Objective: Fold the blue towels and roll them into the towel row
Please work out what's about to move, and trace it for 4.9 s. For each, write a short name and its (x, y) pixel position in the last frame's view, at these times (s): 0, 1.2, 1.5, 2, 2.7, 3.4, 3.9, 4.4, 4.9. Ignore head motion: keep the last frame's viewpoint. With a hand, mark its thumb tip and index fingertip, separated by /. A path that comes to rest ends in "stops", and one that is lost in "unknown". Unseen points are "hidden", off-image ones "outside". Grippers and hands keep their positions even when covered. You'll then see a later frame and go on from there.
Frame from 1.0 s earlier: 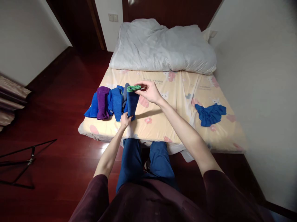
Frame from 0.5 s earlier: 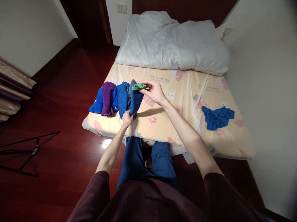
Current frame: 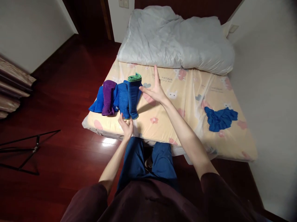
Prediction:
rolled blue towel with green trim: (134, 96) (127, 97) stops
plain blue towel: (220, 118) (220, 118) (225, 114) (234, 116) outside (169, 195) (168, 186) (154, 191) (168, 173)
left hand: (132, 119)/(123, 113) (149, 168)/(150, 168) unknown
right hand: (141, 88)/(149, 68) (215, 123)/(214, 120) (214, 117)/(214, 114) (262, 107)/(260, 100) (216, 182)/(198, 182) (189, 190)/(185, 191) (202, 194)/(207, 190) unknown

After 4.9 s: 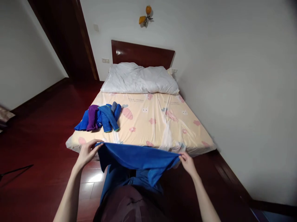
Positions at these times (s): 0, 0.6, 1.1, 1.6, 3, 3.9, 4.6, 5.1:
plain blue towel: (139, 158) (147, 127) (149, 141) (145, 138) (153, 127) (151, 131) stops
left hand: (103, 143)/(102, 143) (103, 114)/(103, 112) (101, 117)/(101, 117) (100, 122)/(98, 121) (121, 129)/(121, 129) (126, 129)/(127, 129) (128, 120)/(127, 120) (126, 117)/(125, 117)
right hand: (179, 156)/(177, 155) (196, 129)/(195, 128) (191, 134)/(190, 135) (193, 144)/(193, 145) (185, 139)/(183, 138) (179, 133)/(177, 132) (176, 128)/(177, 127) (178, 123)/(179, 124)

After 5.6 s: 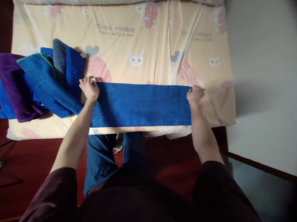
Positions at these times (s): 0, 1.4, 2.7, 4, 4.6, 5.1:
right hand: (189, 88)/(192, 86) (180, 92)/(186, 88) (184, 115)/(190, 108) (134, 157)/(132, 149) (146, 133)/(143, 129) (149, 122)/(145, 119)

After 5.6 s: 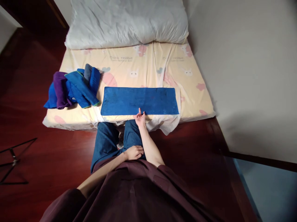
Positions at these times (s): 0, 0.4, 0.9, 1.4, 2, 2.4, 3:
plain blue towel: (140, 101) (139, 101) (140, 102) (139, 101) (139, 102) (140, 98) (139, 64)
left hand: (141, 155)/(142, 157) (135, 127)/(135, 130) (142, 90)/(142, 88) unknown
right hand: (143, 112)/(141, 108) (142, 112)/(140, 109) (144, 113)/(140, 111) (143, 113)/(140, 111) (143, 114)/(140, 112) (146, 109)/(141, 110) (194, 35)/(185, 62)

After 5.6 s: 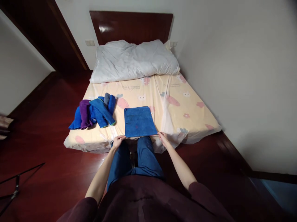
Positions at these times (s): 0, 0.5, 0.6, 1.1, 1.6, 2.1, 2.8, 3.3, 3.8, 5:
plain blue towel: (140, 122) (140, 122) (139, 121) (140, 123) (140, 122) (139, 121) (138, 112) (142, 107) (142, 118) (141, 116)
left hand: (128, 136)/(126, 138) (129, 132)/(126, 136) (129, 129)/(126, 133) (127, 111)/(127, 112) (125, 109)/(125, 109) (125, 108)/(124, 108) (126, 100)/(125, 100) (120, 96)/(119, 96) unknown
right hand: (156, 132)/(158, 134) (154, 128)/(158, 132) (152, 126)/(157, 129) (149, 111)/(150, 112) unknown

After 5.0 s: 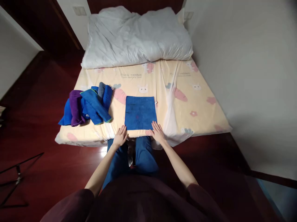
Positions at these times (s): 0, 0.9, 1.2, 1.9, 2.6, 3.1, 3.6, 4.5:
left hand: (128, 134)/(127, 126) (126, 129)/(130, 125) (124, 131)/(128, 128) (124, 127)/(125, 126) (124, 125)/(124, 126) (125, 125)/(124, 126) (125, 124)/(124, 125) (127, 128)/(130, 122)
right hand: (150, 129)/(150, 122) (157, 129)/(152, 125) (158, 131)/(153, 129) (157, 129)/(154, 127) (156, 125)/(156, 126) (156, 124)/(156, 126) (155, 123)/(156, 125) (152, 128)/(149, 123)

